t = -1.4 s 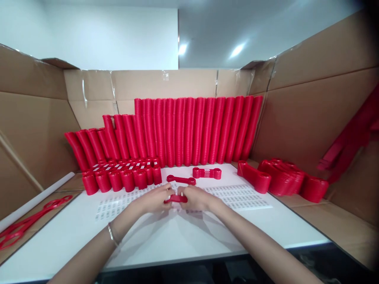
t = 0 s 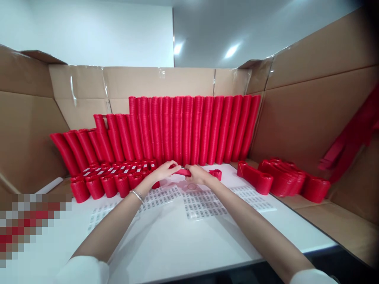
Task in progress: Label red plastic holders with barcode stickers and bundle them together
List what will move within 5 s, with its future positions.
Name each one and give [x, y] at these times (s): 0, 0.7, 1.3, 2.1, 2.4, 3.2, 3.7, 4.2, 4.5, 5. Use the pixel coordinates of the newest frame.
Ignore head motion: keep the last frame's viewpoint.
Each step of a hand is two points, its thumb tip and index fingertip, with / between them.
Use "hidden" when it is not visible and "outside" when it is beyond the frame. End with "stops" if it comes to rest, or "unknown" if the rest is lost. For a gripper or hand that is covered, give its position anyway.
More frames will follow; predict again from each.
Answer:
bunch of red plastic holders: [182, 172] [172, 188] [172, 182] [169, 187] [169, 186] [171, 188] [170, 187] [168, 186] [169, 186] [174, 186]
left hand: [180, 169]/[179, 169] [166, 176]/[164, 174] [148, 229]/[153, 224] [165, 195]/[163, 196] [166, 192]/[163, 197] [169, 188]/[167, 193] [170, 188]/[168, 186] [161, 175]/[155, 169] [154, 176]/[155, 173] [162, 189]/[158, 198]
right hand: [185, 178]/[185, 174] [182, 200]/[177, 199] [174, 190]/[175, 195] [172, 195]/[172, 199] [174, 194]/[174, 197] [180, 198]/[177, 197] [178, 197]/[173, 197] [178, 200]/[172, 198] [180, 199]/[174, 197] [182, 189]/[178, 188]

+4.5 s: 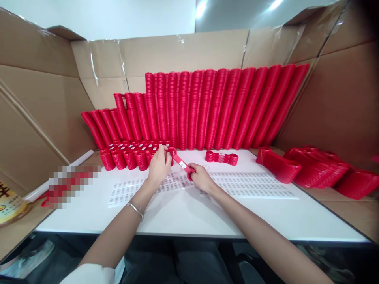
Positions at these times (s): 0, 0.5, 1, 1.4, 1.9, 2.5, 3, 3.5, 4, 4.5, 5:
bunch of red plastic holders: [182, 164] [187, 165] [183, 173] [182, 170] [182, 170] [182, 170] [183, 166] [180, 160] [179, 169] [182, 174] [182, 176]
left hand: [169, 153]/[170, 151] [175, 165]/[172, 173] [172, 173]/[170, 174] [177, 166]/[176, 169] [181, 164]/[179, 167] [180, 164]/[179, 167] [179, 158]/[173, 146] [162, 152]/[164, 147] [165, 170]/[167, 172] [171, 167]/[170, 172] [176, 162]/[175, 169]
right hand: [193, 176]/[187, 173] [195, 167]/[190, 166] [187, 173]/[186, 174] [191, 172]/[188, 172] [194, 175]/[187, 171] [193, 174]/[187, 171] [193, 175]/[184, 169] [191, 163]/[183, 161] [191, 174]/[183, 170] [193, 179]/[185, 174] [193, 180]/[184, 174]

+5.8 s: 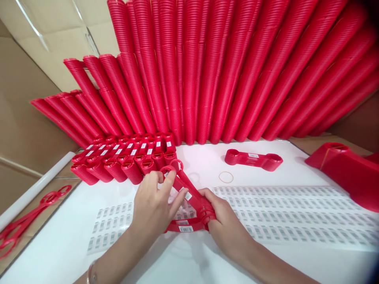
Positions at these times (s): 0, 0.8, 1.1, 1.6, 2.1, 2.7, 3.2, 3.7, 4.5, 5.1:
bunch of red plastic holders: [191, 207] [191, 204] [190, 211] [190, 211] [190, 216] [189, 216] [186, 219] [189, 211] [188, 216] [186, 218]
left hand: [182, 186]/[173, 173] [162, 190]/[165, 188] [164, 198]/[166, 197] [170, 193]/[169, 202] [182, 193]/[180, 202] [179, 193]/[179, 199] [171, 181]/[162, 172] [164, 194]/[163, 201] [174, 194]/[172, 204] [180, 194]/[178, 203]

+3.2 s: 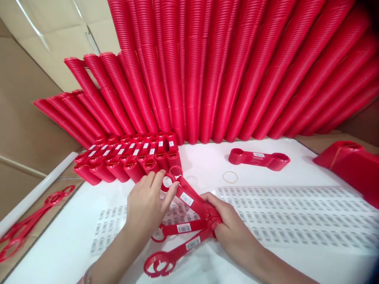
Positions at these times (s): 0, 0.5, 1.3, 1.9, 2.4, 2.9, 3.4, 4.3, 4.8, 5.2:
bunch of red plastic holders: [191, 221] [193, 212] [192, 217] [190, 220] [192, 220] [190, 221] [191, 220] [190, 222] stops
left hand: [175, 182]/[165, 173] [167, 195]/[166, 203] [178, 196]/[176, 206] [184, 195]/[182, 205] [184, 195]/[176, 195] [159, 183]/[164, 176] [159, 198]/[163, 200] [180, 196]/[180, 206] [181, 196]/[182, 206] [182, 201]/[180, 205]
right hand: [211, 221]/[192, 205] [212, 218]/[196, 199] [210, 219]/[195, 208] [208, 223]/[193, 207] [208, 226]/[191, 208] [207, 220]/[193, 206] [207, 222]/[192, 208] [203, 224]/[189, 205] [206, 227]/[191, 210] [205, 227]/[189, 211]

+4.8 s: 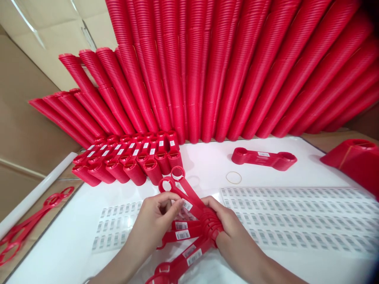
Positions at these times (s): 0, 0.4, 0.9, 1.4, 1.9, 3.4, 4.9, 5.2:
left hand: [184, 199]/[185, 209] [185, 204]/[183, 208] [165, 187]/[165, 175] [158, 199]/[163, 205] [153, 196]/[151, 206] [176, 194]/[166, 184] [152, 197]/[151, 203] [155, 199]/[150, 207]
right hand: [211, 231]/[194, 213] [210, 232]/[192, 214] [206, 229]/[192, 212] [208, 229]/[191, 210] [209, 221]/[194, 208] [205, 234]/[189, 215] [210, 227]/[193, 210] [207, 225]/[192, 208]

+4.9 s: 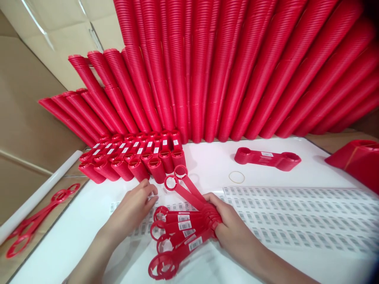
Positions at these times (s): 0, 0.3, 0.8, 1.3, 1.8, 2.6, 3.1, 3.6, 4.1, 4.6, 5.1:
bunch of red plastic holders: [189, 222] [191, 223] [193, 228] [193, 228] [192, 228] [189, 225] [187, 235] [185, 234] [188, 238] stops
left hand: [156, 195]/[155, 201] [160, 195]/[155, 203] [184, 197]/[180, 208] [184, 198]/[182, 208] [172, 186]/[166, 178] [169, 188]/[166, 183] [166, 184]/[163, 188] [148, 197]/[148, 203] [183, 197]/[180, 207] [185, 199]/[183, 210] [180, 190]/[170, 173]
right hand: [214, 224]/[196, 207] [211, 222]/[195, 206] [211, 230]/[194, 210] [209, 230]/[195, 211] [213, 235]/[194, 211] [207, 227]/[193, 209] [204, 236]/[188, 220] [204, 233]/[192, 221] [206, 236]/[189, 221] [203, 234]/[189, 226] [204, 236]/[188, 228]

